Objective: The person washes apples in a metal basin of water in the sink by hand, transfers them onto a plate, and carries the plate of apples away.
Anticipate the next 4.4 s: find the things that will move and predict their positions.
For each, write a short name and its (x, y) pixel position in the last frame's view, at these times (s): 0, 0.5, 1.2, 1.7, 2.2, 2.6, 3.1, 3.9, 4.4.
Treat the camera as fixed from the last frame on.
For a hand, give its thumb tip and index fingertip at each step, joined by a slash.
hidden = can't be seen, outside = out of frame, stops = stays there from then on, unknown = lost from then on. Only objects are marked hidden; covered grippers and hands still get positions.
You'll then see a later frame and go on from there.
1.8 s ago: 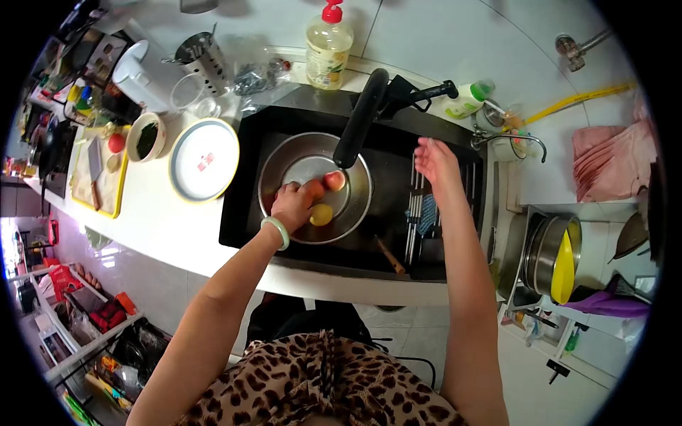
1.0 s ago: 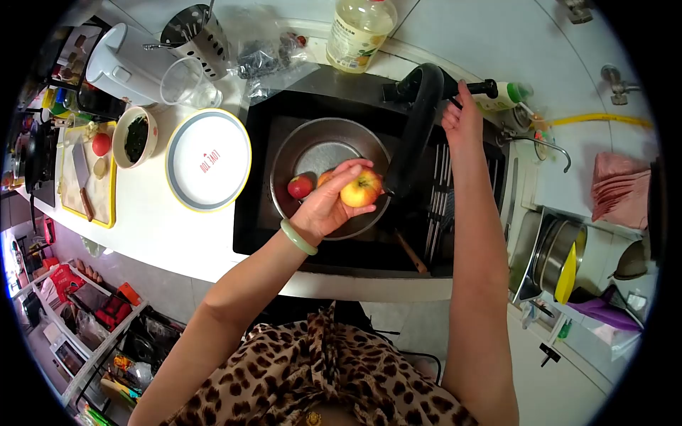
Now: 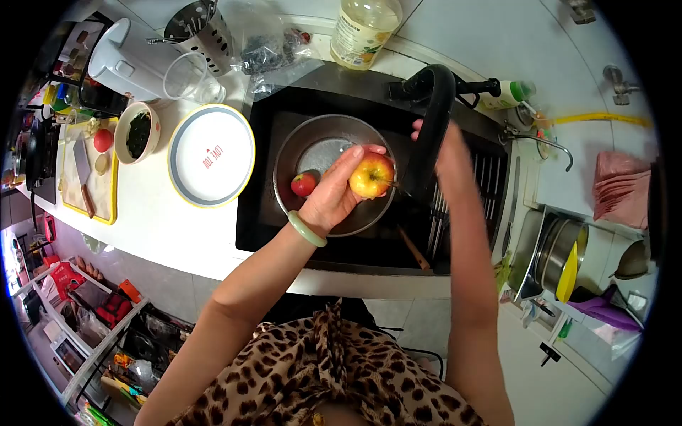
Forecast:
left hand: (363, 149)/(382, 150) (361, 147)/(375, 152) (353, 144)/(366, 146) (349, 148)/(363, 147) (353, 150)/(364, 153) (347, 152)/(362, 153) (349, 154)/(361, 157) (349, 152)/(362, 153) (371, 157)/(385, 162)
right hand: (436, 121)/(428, 115) (374, 178)/(372, 152) (367, 160)/(365, 147) (366, 168)/(362, 150) (366, 168)/(363, 150) (361, 169)/(360, 153) (360, 168)/(360, 152) (368, 161)/(364, 151) (376, 148)/(368, 155)

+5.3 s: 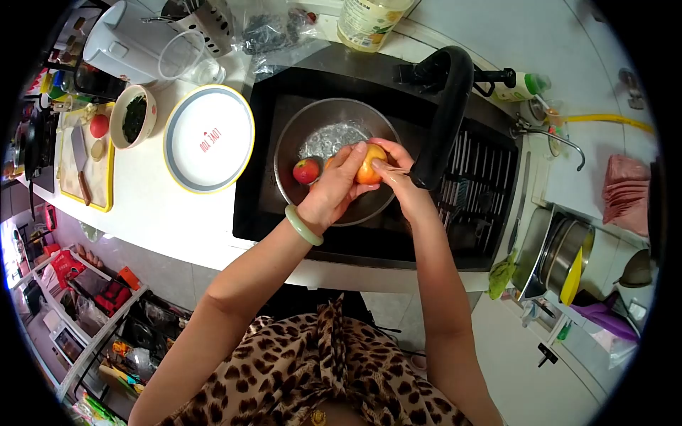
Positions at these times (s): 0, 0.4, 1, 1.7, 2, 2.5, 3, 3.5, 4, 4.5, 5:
large yellow-red apple: (370, 164) (368, 172) (369, 166) (365, 165) (376, 171) (382, 180) (385, 175) (375, 166) (380, 166) (376, 167) (360, 162)
left hand: (359, 143)/(375, 149) (367, 152)/(370, 156) (365, 145)/(370, 152) (356, 141)/(371, 151) (365, 148)/(385, 158) (374, 160)/(390, 161) (378, 161)/(392, 163) (371, 148)/(382, 154) (366, 144)/(384, 146) (361, 149)/(383, 157) (343, 139)/(371, 158)
right hand: (373, 162)/(373, 143) (376, 176)/(373, 152) (374, 169)/(374, 148) (387, 164)/(380, 146) (384, 146)/(369, 144) (387, 158)/(381, 157) (388, 145)/(374, 156) (381, 131)/(363, 143) (380, 156)/(378, 145) (367, 164)/(371, 145) (363, 167)/(363, 139)

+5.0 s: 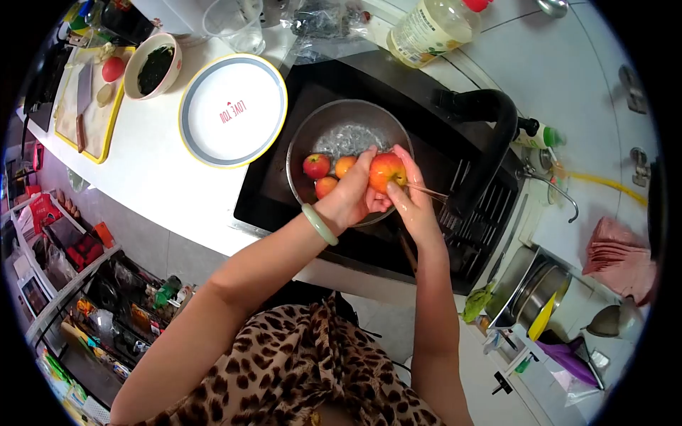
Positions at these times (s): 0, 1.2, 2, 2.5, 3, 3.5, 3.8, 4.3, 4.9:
large yellow-red apple: (387, 173) (390, 180) (402, 190) (404, 169) (400, 166) (401, 161) (389, 174) (350, 183) (213, 109)
left hand: (374, 146)/(396, 171) (384, 154)/(398, 164) (407, 162)/(414, 168) (400, 148)/(412, 153) (391, 149)/(406, 151) (396, 145)/(408, 156) (381, 159)/(396, 169) (347, 179)/(345, 173) (207, 97)/(192, 84)
right hand: (392, 179)/(395, 152) (395, 173)/(395, 153) (411, 175)/(409, 161) (403, 160)/(405, 145) (393, 163)/(396, 149) (503, 151)/(523, 127) (482, 151)/(505, 128) (399, 208)/(404, 185) (369, 171)/(371, 147)

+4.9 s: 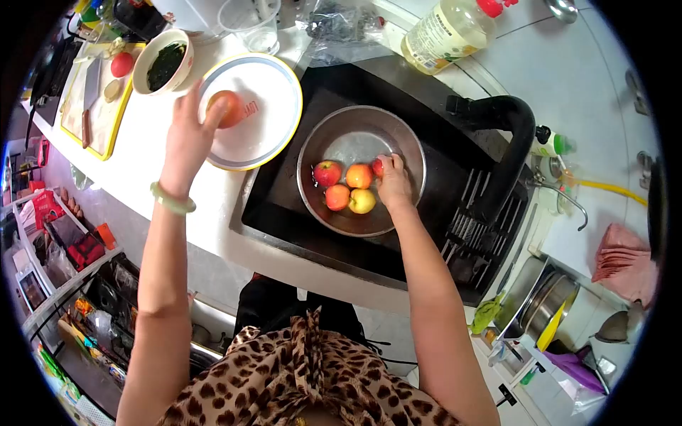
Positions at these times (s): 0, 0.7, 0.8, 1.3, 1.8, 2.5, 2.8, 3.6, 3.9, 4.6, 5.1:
red apple with a yellow-green patch: (382, 167) (342, 153) (342, 152) (386, 185) (395, 194) (393, 198) (391, 192) (363, 166) (347, 145) (398, 185) (397, 186)
left hand: (220, 94)/(204, 80) (334, 133)/(347, 141) (336, 134)/(344, 141) (378, 167)/(390, 173) (393, 178)/(404, 185) (390, 179)/(406, 186) (388, 177)/(406, 180) (364, 159)/(368, 162) (347, 138)/(350, 141) (389, 177)/(403, 185) (394, 177)/(407, 182)
right hand: (381, 180)/(383, 155) (396, 150)/(387, 147) (392, 147)/(380, 146) (393, 157)/(376, 161) (409, 170)/(392, 173) (401, 180)/(395, 175) (391, 190)/(394, 177) (405, 147)/(392, 148) (400, 146)/(383, 148) (398, 183)/(400, 175) (414, 171)/(399, 172)

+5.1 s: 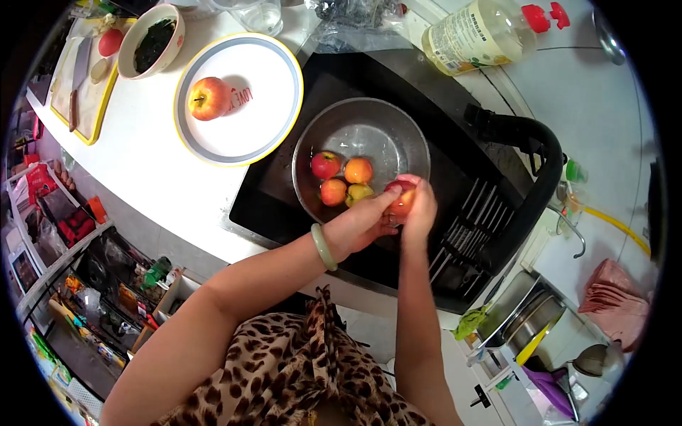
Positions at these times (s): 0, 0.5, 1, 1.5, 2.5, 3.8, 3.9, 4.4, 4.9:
red apple with a yellow-green patch: (400, 198) (402, 205) (395, 200) (394, 195) (340, 149) (382, 205) (376, 205) (364, 177) (374, 196)
left hand: (397, 186)/(410, 192) (399, 189)/(410, 193) (394, 177)/(407, 183) (386, 173)/(399, 178) (337, 137)/(337, 137) (380, 188)/(392, 189) (372, 188)/(382, 188) (359, 161)/(365, 160) (365, 171)/(388, 197)
right hand: (420, 181)/(402, 177) (417, 180)/(399, 183) (416, 176)/(395, 173) (394, 192)/(397, 177) (397, 144)/(380, 144) (393, 183)/(381, 185) (388, 173)/(370, 180) (403, 184)/(391, 178) (392, 193)/(384, 177)

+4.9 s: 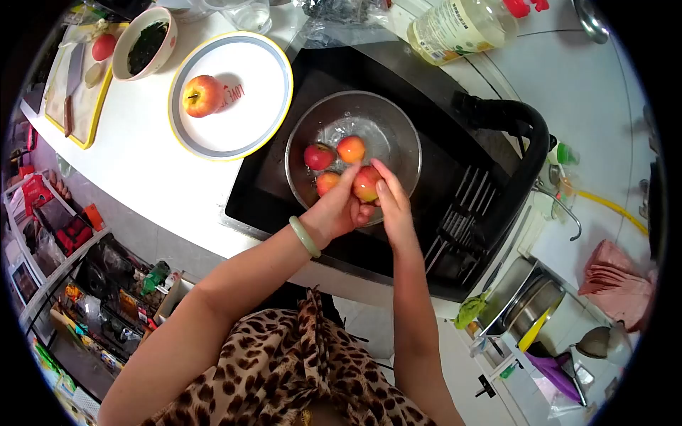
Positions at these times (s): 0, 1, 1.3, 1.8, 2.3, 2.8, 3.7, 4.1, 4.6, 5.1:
red apple with a yellow-green patch: (367, 184) (369, 191) (368, 191) (358, 178) (342, 150) (380, 186) (383, 197) (337, 164) (384, 191) (392, 198)
left hand: (356, 160)/(380, 185) (353, 171)/(376, 199) (353, 170)/(379, 195) (341, 157)/(369, 183) (323, 138)/(353, 152) (378, 163)/(390, 168) (375, 178)/(391, 185) (330, 144)/(343, 153) (386, 170)/(397, 174) (393, 185)/(403, 189)
right hand: (384, 180)/(375, 165) (382, 207)/(380, 176) (380, 202)/(378, 174) (385, 188)/(380, 166) (386, 155)/(373, 155) (395, 165)/(381, 161) (395, 179)/(384, 178) (391, 138)/(381, 139) (397, 171)/(387, 165) (411, 176)/(391, 177)

